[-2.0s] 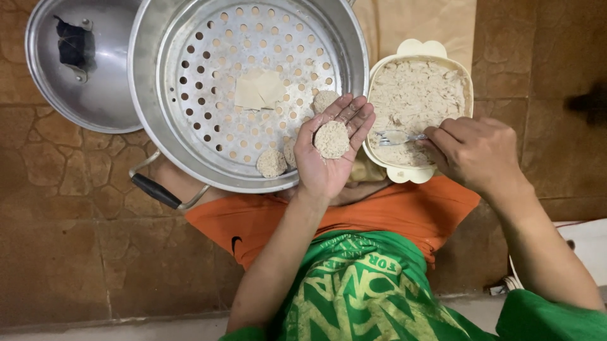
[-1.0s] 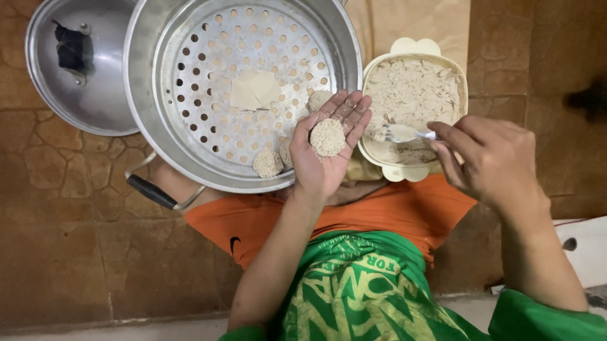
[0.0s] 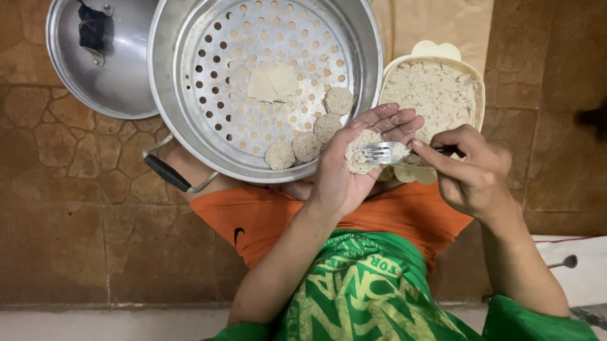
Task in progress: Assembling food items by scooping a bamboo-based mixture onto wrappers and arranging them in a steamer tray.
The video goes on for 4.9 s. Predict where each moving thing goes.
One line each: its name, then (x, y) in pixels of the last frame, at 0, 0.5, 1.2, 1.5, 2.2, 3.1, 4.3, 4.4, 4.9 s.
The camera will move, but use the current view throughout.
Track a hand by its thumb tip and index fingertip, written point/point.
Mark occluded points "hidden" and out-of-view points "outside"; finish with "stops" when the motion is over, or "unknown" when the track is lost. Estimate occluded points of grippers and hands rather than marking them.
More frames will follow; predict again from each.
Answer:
metal fork: (413, 151) (425, 155) (426, 161) (430, 161) (414, 167) (433, 165) (441, 169) (443, 166) (436, 163)
left hand: (362, 126)/(393, 107) (360, 125)/(393, 107) (363, 128)/(402, 109) (359, 128)/(394, 110) (365, 131)/(397, 114) (363, 133)/(405, 110) (363, 128)/(402, 110) (357, 128)/(402, 110) (357, 131)/(397, 110)
right hand: (437, 159)/(414, 145) (456, 162)/(431, 149) (468, 165)/(433, 153) (471, 157)/(437, 152) (451, 166)/(417, 158) (486, 159)/(440, 154) (476, 160)/(449, 161) (487, 163)/(451, 157) (488, 159)/(441, 154)

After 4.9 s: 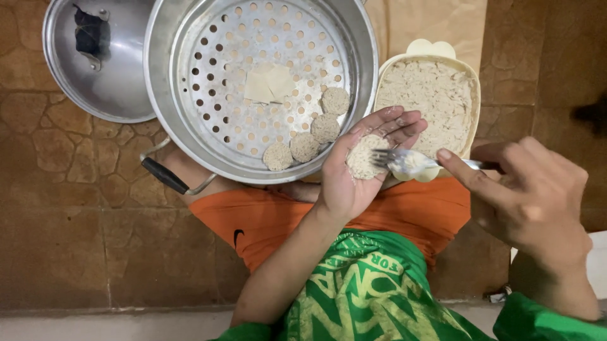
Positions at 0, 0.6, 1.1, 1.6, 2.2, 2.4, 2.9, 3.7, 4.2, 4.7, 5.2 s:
metal fork: (438, 162) (444, 157) (448, 166) (438, 164) (431, 163) (413, 166) (429, 166) (445, 155) (444, 158) (421, 159) (434, 157)
left hand: (359, 130)/(399, 109) (360, 126)/(398, 108) (354, 130)/(391, 109) (355, 125)/(393, 113) (361, 128)/(399, 114) (363, 129)/(399, 115) (362, 128)/(398, 117) (351, 128)/(391, 112) (353, 129)/(392, 112) (354, 134)/(394, 113) (343, 125)/(387, 105)
right hand: (490, 157)/(443, 152) (488, 159)/(451, 152) (488, 165)/(457, 159) (488, 161)/(445, 154) (477, 162)/(437, 154) (455, 172)/(420, 156) (476, 156)/(436, 155) (488, 163)/(451, 146) (488, 166)/(452, 152) (461, 168)/(425, 150) (481, 163)/(439, 148)

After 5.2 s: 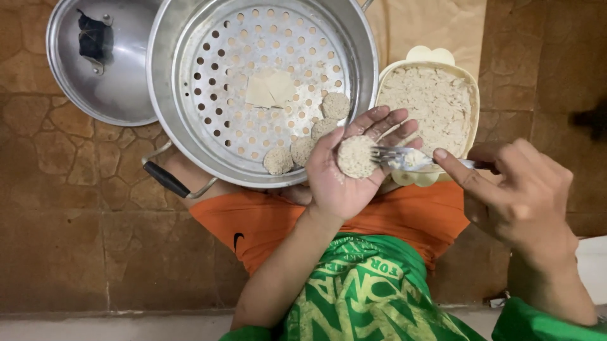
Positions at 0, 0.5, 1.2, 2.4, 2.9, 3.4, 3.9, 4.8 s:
metal fork: (433, 160) (437, 164) (442, 171) (409, 171) (418, 169) (415, 168) (433, 163) (440, 165)
left hand: (342, 128)/(386, 108) (352, 132)/(394, 112) (346, 132)/(388, 112) (361, 136)/(389, 116) (356, 134)/(388, 116) (358, 134)/(389, 118) (349, 133)/(386, 109) (351, 129)/(384, 113)
right hand: (480, 166)/(438, 151) (481, 159)/(444, 154) (480, 170)/(451, 161) (445, 166)/(417, 160) (456, 171)/(426, 158) (456, 173)/(422, 158) (479, 170)/(438, 152) (488, 164)/(446, 156)

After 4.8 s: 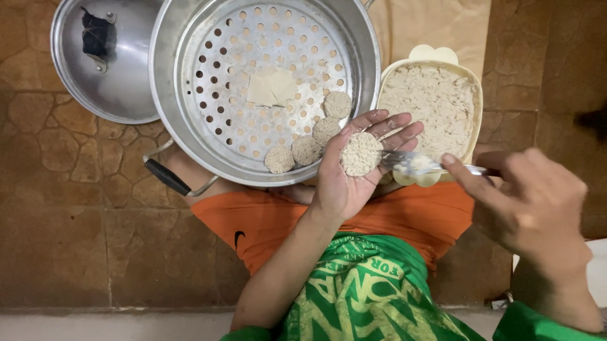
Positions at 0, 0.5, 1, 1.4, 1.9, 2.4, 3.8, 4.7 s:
metal fork: (441, 167) (466, 139) (486, 144) (486, 143) (468, 127) (486, 122) (442, 137) (441, 138)
round filled dumpling: (361, 154) (370, 153) (367, 153) (346, 131) stops
left hand: (352, 130)/(385, 114) (354, 125)/(394, 114) (363, 131)/(393, 115) (337, 112)/(362, 95) stops
right hand: (490, 165)/(447, 157) (528, 155)/(500, 135) (507, 140)/(507, 145) (496, 135)/(502, 137) (474, 121)/(485, 121) (501, 117)/(508, 116) (448, 129)/(444, 128) (445, 143)/(449, 137)

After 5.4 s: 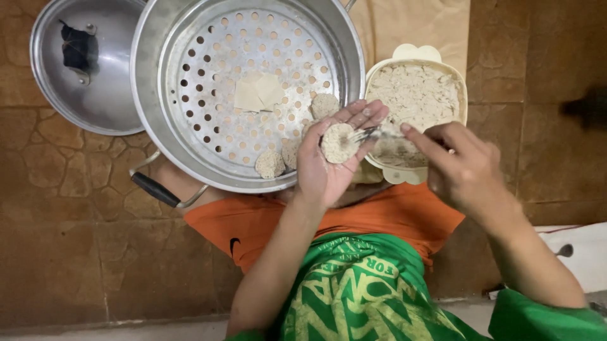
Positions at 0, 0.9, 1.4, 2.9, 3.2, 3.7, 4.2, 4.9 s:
metal fork: (400, 135) (409, 149) (416, 157) (422, 165) (415, 167) (423, 166) (410, 169) (400, 169)
round filled dumpling: (340, 143) (352, 155) (356, 157) stops
left hand: (330, 120)/(364, 100) (345, 131)/(376, 117) (348, 133)/(379, 120) (354, 137)/(388, 124) (355, 137)/(387, 123) (350, 139)/(381, 127) stops
right hand: (437, 149)/(407, 126) (445, 163)/(414, 139) (453, 157)/(420, 146) (462, 169)/(428, 154) (456, 178)/(422, 158) (464, 167)/(427, 155) (452, 181)/(414, 161) (439, 174)/(404, 160)

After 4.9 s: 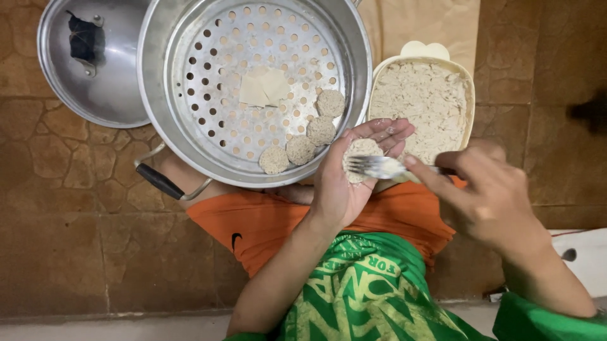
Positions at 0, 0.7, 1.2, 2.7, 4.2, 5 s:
metal fork: (406, 169) (427, 159) (420, 157) (428, 161) (400, 163) (408, 173)
left hand: (352, 135)/(385, 121) (352, 136)/(387, 122) (355, 135)/(390, 123) (338, 127)/(380, 121) (343, 135)/(377, 120) (340, 133)/(369, 118)
right hand: (445, 174)/(410, 159) (471, 166)/(431, 148) (461, 165)/(423, 148) (472, 171)/(432, 151) (438, 171)/(404, 154) (448, 177)/(411, 165)

